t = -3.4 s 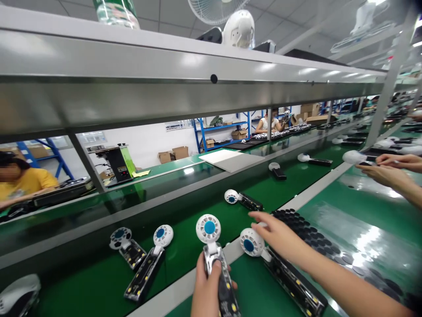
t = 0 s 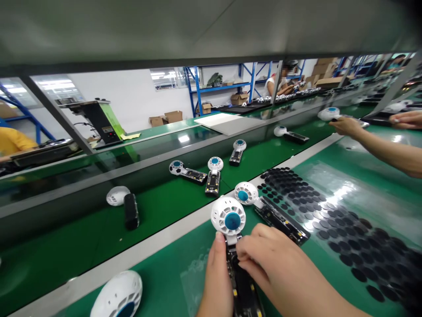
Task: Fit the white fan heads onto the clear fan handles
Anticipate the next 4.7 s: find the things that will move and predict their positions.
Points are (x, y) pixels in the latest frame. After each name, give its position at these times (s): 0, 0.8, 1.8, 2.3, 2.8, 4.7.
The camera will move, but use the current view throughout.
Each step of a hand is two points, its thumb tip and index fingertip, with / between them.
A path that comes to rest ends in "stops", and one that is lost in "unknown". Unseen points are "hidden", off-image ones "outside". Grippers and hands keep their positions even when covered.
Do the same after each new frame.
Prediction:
white-headed fan with clear handle: (235, 251) (205, 220) (190, 174) stops
white-headed fan with clear handle: (214, 176) (214, 176) (222, 170) (225, 229) (226, 226) (214, 209)
left hand: (219, 229)/(236, 230) (205, 212)/(198, 208) (235, 183)/(231, 185) (246, 246)/(220, 231) (251, 259)/(224, 232) (210, 202)/(209, 205)

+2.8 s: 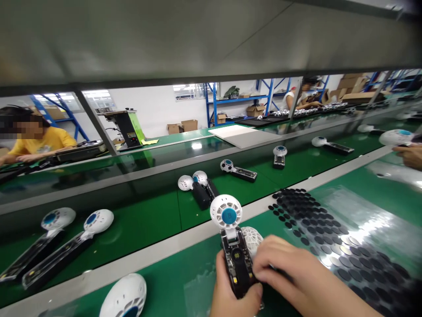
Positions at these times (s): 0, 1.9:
white-headed fan with clear handle: (233, 245) (222, 225)
left hand: (257, 286)/(231, 250) (219, 217)/(217, 219)

